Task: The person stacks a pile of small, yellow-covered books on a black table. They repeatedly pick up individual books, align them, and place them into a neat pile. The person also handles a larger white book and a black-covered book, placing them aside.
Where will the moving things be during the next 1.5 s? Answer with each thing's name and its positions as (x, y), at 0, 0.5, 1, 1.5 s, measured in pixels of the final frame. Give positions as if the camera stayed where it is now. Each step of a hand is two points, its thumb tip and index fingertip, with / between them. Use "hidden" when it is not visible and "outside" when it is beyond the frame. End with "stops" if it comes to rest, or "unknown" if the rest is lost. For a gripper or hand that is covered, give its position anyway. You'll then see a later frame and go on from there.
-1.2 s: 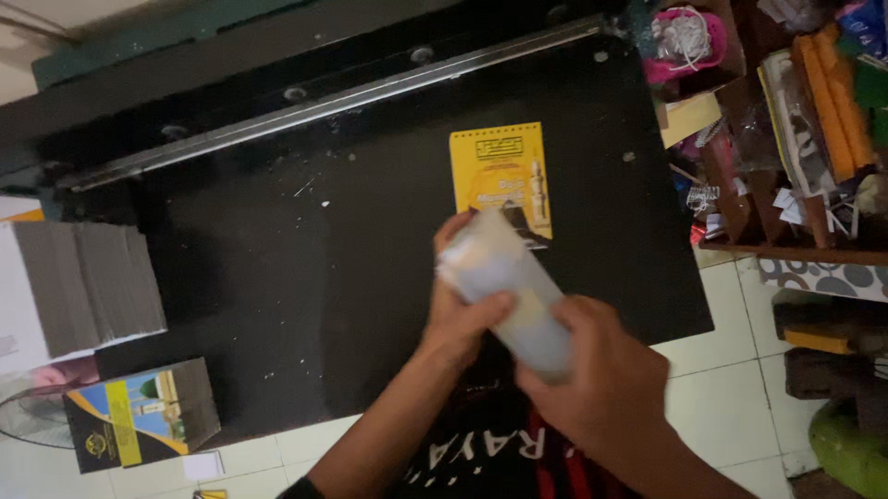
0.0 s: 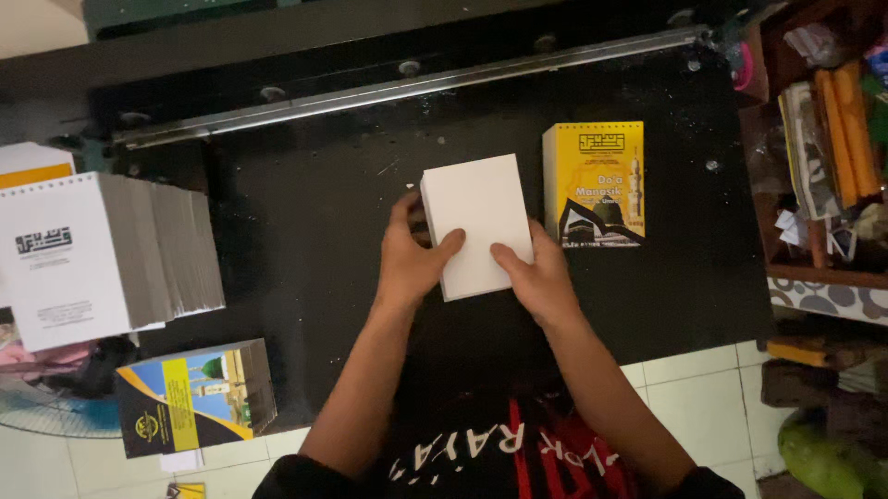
stack of white paper sheets: (477, 226) (508, 196) (538, 175) (531, 173)
left hand: (462, 228)/(413, 193) (493, 201)/(440, 166) (538, 182)/(475, 153) (514, 186)/(488, 169)
right hand: (488, 249)/(502, 225) (529, 228)/(573, 195) (558, 219)/(588, 177) (546, 222)/(577, 172)

